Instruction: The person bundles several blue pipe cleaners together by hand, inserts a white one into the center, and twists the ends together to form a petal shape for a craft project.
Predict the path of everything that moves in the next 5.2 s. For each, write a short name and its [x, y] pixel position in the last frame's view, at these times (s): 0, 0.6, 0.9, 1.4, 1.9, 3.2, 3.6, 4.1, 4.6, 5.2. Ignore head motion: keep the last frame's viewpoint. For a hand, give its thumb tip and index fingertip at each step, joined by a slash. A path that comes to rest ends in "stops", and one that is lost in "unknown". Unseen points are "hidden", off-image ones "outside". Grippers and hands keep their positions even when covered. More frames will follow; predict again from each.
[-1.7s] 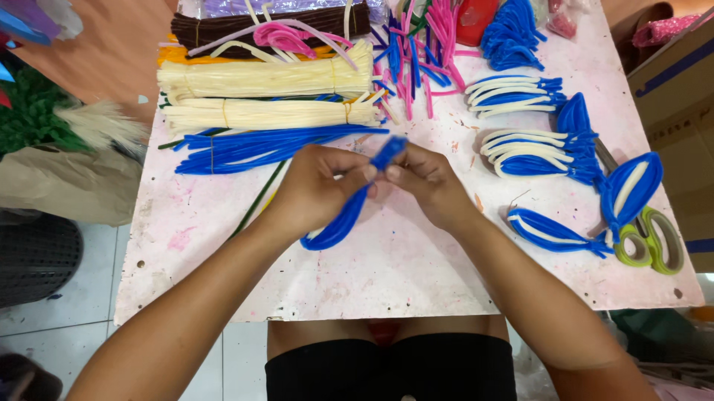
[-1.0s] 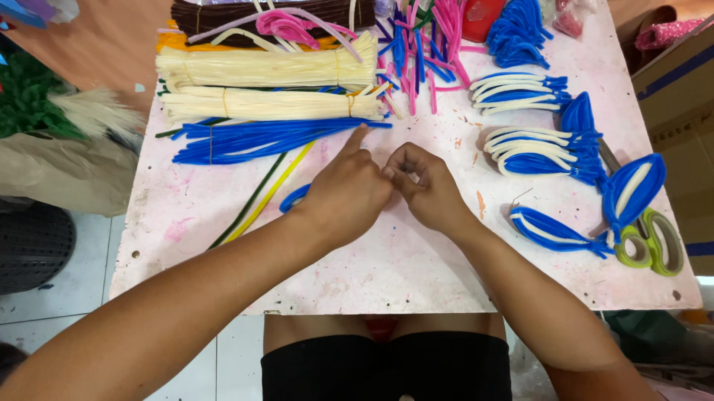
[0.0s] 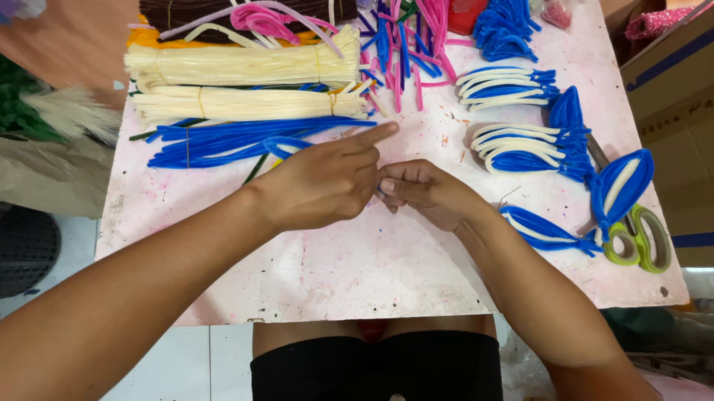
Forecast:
blue and white pipe cleaner petal: [301, 154] [294, 212] [316, 138] [345, 114] [345, 138] [358, 158] [361, 157] [361, 157] [359, 159] [355, 157]
left hand: [369, 164]/[366, 169] [345, 197]/[348, 208] [359, 154]/[361, 161] [381, 141]/[375, 147] [373, 140]/[367, 158] [333, 120]/[344, 115] [343, 127]/[351, 126] [320, 109]/[349, 123] [340, 126]/[347, 126] [334, 127]/[338, 136]
right hand: [381, 183]/[369, 195] [355, 196]/[356, 193] [383, 165]/[380, 179] [390, 147]/[377, 160] [376, 163]/[370, 181] [382, 179]/[385, 203] [391, 176]/[392, 198] [390, 178]/[395, 203] [383, 184]/[388, 205] [387, 186]/[386, 206]

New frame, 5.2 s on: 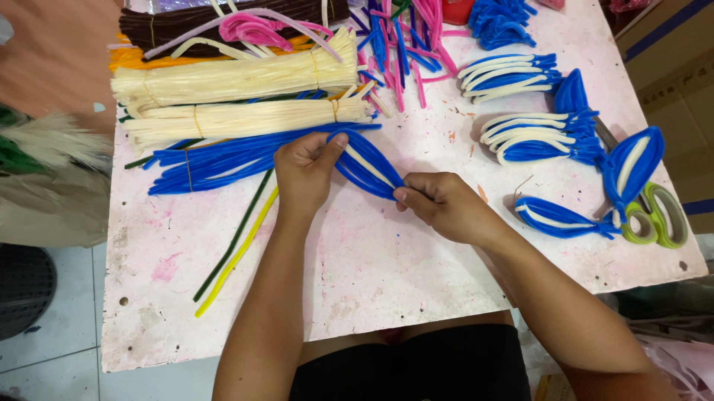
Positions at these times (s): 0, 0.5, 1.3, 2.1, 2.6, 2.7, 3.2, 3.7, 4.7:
blue and white pipe cleaner petal: [366, 166] [494, 189] [555, 220] [498, 180] [430, 194] [432, 195] [548, 181] [540, 197] [540, 197]
blue pipe cleaner: hidden hidden hidden hidden hidden hidden hidden [321, 138] [326, 113]
left hand: [340, 136]/[345, 145] [408, 184]/[410, 183] [278, 146]/[288, 146] [412, 175]/[422, 137] [400, 163]/[417, 149] [400, 162]/[417, 152] [279, 167]/[288, 166] [244, 218]/[250, 211] [313, 122]/[339, 112]
right hand: [402, 192]/[402, 212] [534, 209]/[532, 219] [574, 229]/[577, 208] [512, 209]/[505, 204] [459, 219]/[450, 219] [460, 222]/[451, 222] [580, 206]/[586, 193] [376, 162]/[366, 137] [348, 164]/[337, 166]

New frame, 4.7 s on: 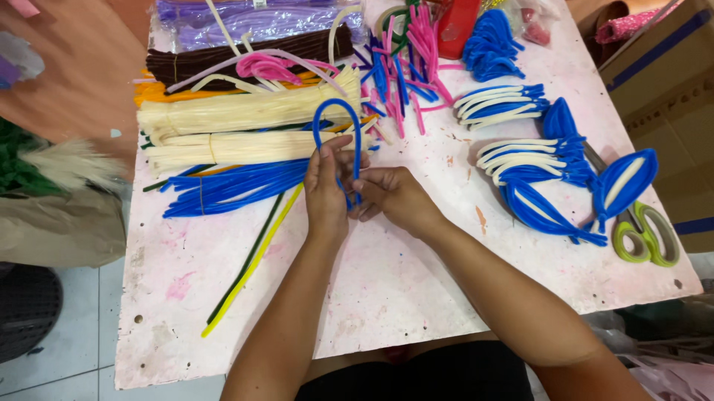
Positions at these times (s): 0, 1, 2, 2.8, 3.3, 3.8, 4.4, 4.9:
bundle of blue pipe cleaners: [254, 184] [254, 184] [254, 184] [283, 191] [248, 200] stops
blue pipe cleaner: [336, 139] [341, 154] [344, 228] stops
blue pipe cleaner: hidden hidden hidden [364, 132] [352, 88] [428, 229] [344, 123] [319, 134]
left hand: [323, 147]/[346, 138] [329, 147]/[354, 125] [281, 147]/[282, 142] [299, 148]/[294, 165] [284, 150]/[257, 119] [296, 143]/[267, 108] [321, 166]/[328, 143] [296, 145]/[304, 135]
right hand: [355, 185]/[344, 186] [358, 203]/[349, 206] [383, 194]/[374, 198] [445, 104]/[442, 107] [420, 126]/[418, 127] [458, 134]/[452, 138] [442, 117]/[439, 116] [359, 190]/[354, 193]

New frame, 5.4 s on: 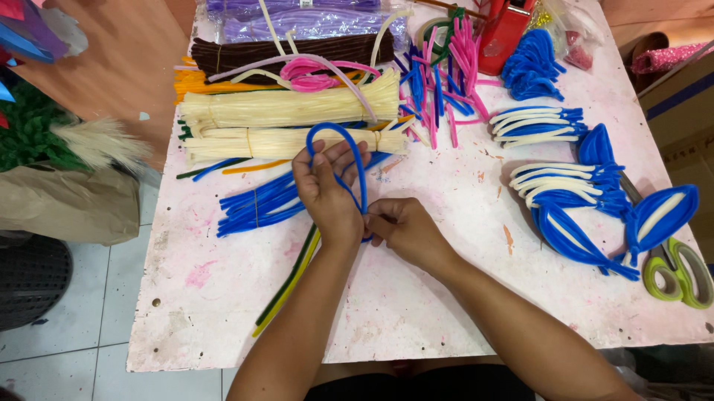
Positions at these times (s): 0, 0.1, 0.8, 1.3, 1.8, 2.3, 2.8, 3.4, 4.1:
bundle of blue pipe cleaners: [279, 198] [279, 198] [279, 198] [279, 198] [306, 180] [297, 174] [300, 187] [276, 199] [276, 199]
blue pipe cleaner: [338, 156] [338, 154] [355, 181] [362, 180] [370, 224] stops
blue pipe cleaner: hidden hidden hidden hidden hidden [339, 169] [363, 152] [358, 101] [386, 93]
left hand: [317, 158]/[319, 144] [316, 156]/[320, 145] [315, 145]/[315, 141] [319, 147]/[296, 139] [309, 205]/[306, 183] [296, 189]/[297, 179] [320, 162]/[330, 161] [316, 166]/[335, 147] [343, 150]/[350, 143]
right hand: [366, 219]/[359, 222] [368, 222]/[359, 230] [402, 217]/[396, 227] [415, 209]/[409, 217] [404, 180]/[392, 160] [418, 155]/[409, 149] [468, 134]/[458, 120] [481, 128]/[466, 117] [442, 144]/[432, 141]

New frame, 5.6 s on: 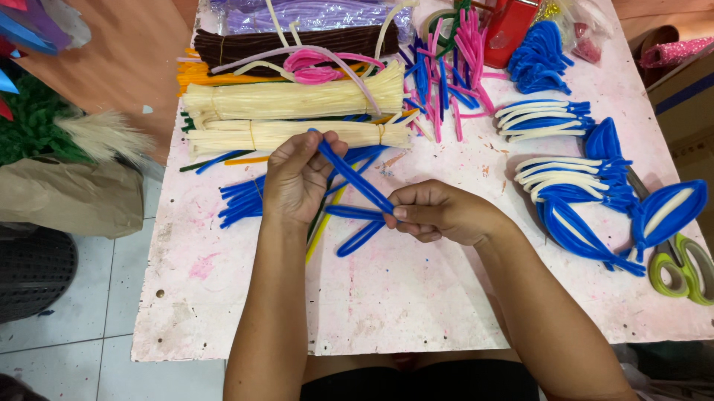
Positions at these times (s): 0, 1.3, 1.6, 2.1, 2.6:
bundle of blue pipe cleaners: [273, 193] [308, 176] [304, 172] [298, 170] [295, 175]
blue pipe cleaner: [355, 177] [413, 261] stops
blue pipe cleaner: hidden [336, 186] [329, 181] [330, 181] [353, 137]
left hand: [314, 140]/[318, 136] [313, 211]/[311, 196] [328, 194]/[333, 184] [297, 190]/[291, 184] [320, 150]/[296, 111]
right hand: [395, 215]/[393, 230] [441, 166]/[432, 152] [381, 179]/[362, 158] [391, 177]/[386, 181] [453, 144]/[442, 156]

